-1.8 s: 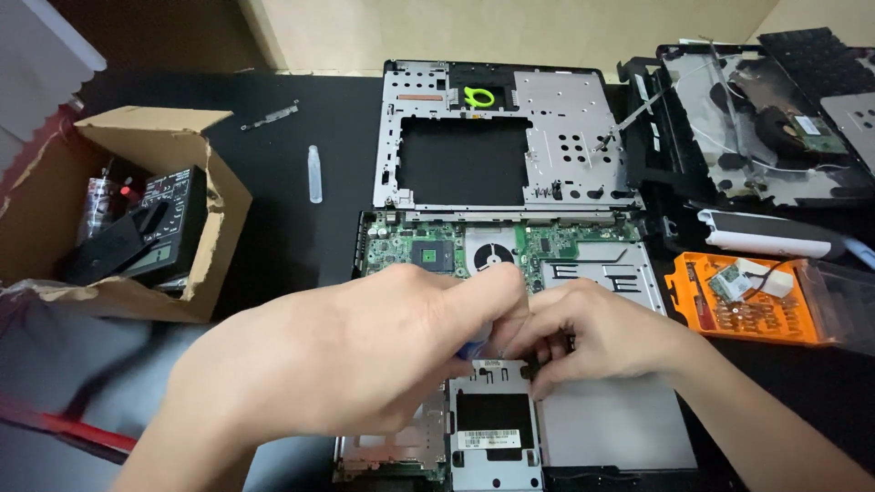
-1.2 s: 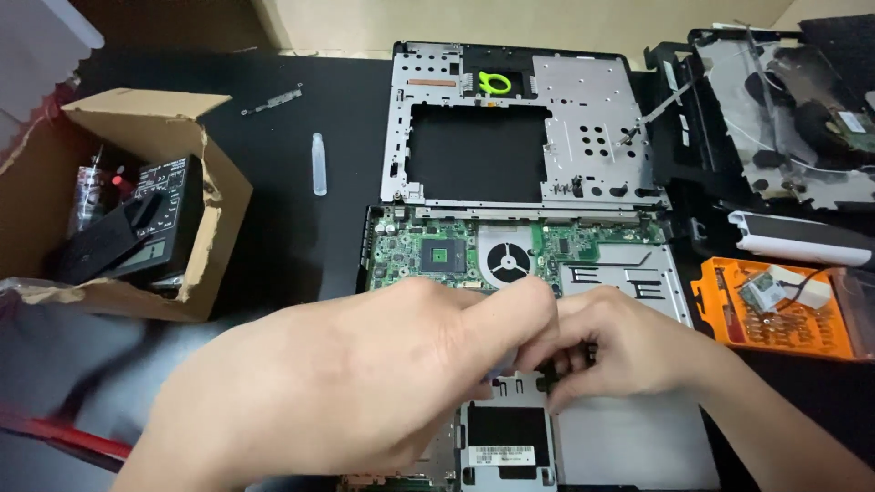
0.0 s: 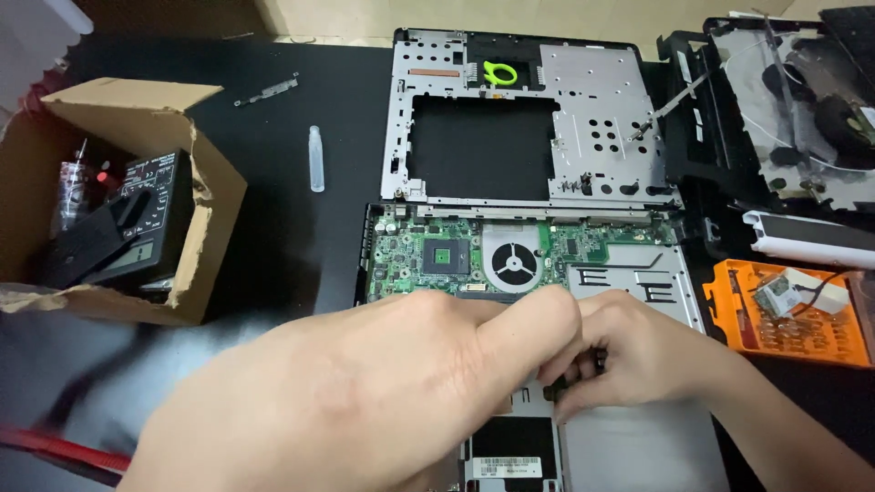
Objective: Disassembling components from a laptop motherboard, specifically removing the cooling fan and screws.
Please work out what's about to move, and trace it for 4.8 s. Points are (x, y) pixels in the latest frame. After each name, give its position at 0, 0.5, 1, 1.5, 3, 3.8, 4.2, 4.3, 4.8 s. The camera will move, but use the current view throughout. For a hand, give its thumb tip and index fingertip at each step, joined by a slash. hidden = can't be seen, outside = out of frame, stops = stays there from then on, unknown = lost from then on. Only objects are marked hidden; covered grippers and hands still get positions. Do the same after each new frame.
blue-handled screwdriver: hidden hidden hidden hidden hidden outside (535, 454) (547, 464) hidden
left hand: (425, 429)/(510, 376) (425, 436)/(512, 382) (435, 420)/(507, 400) (515, 400)/(520, 367) outside outside outside/(560, 442) (501, 480)/(541, 442) outside/(532, 459)
right hand: (554, 421)/(547, 388) (553, 422)/(552, 394) (550, 415)/(549, 397) (516, 464)/(533, 379) (503, 431)/(500, 290) (507, 433)/(505, 306) (501, 427)/(499, 380) (485, 460)/(492, 354) outside/(509, 292)

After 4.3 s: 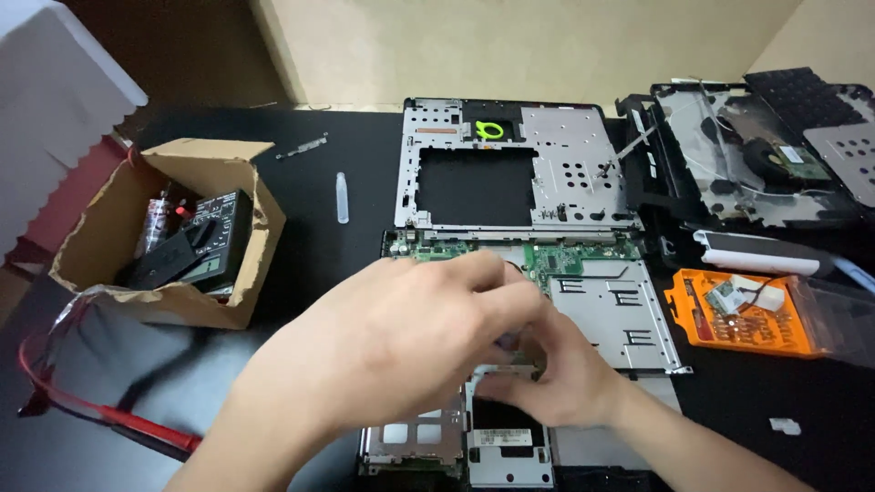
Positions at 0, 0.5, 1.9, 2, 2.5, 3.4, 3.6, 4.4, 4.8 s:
blue-handled screwdriver: (507, 340) hidden hidden hidden hidden (444, 323) (452, 331) (477, 342) (462, 333)
left hand: (481, 352)/(504, 328) (530, 360)/(498, 335) (453, 378)/(526, 348) (440, 407)/(510, 339) (444, 358)/(511, 338) (440, 345)/(456, 315) (438, 354)/(463, 323) (452, 352)/(471, 337) (455, 351)/(460, 328)
right hand: (477, 380)/(481, 309) (491, 380)/(488, 260) (500, 346)/(474, 311) (499, 349)/(477, 293) (485, 359)/(482, 279) (483, 383)/(461, 314) (482, 376)/(464, 344) (490, 374)/(490, 363) (486, 375)/(480, 363)

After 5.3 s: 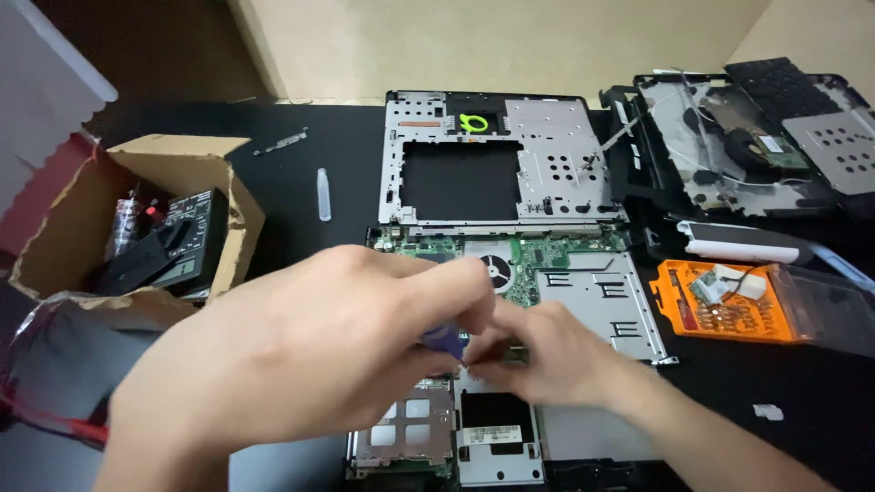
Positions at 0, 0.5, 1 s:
blue-handled screwdriver: (442, 339) (446, 338) (492, 434)
left hand: (432, 365)/(450, 337) (433, 360)/(448, 335) (455, 441)/(502, 434)
right hand: (479, 374)/(462, 330) (699, 302)/(677, 251) (561, 389)/(529, 352)

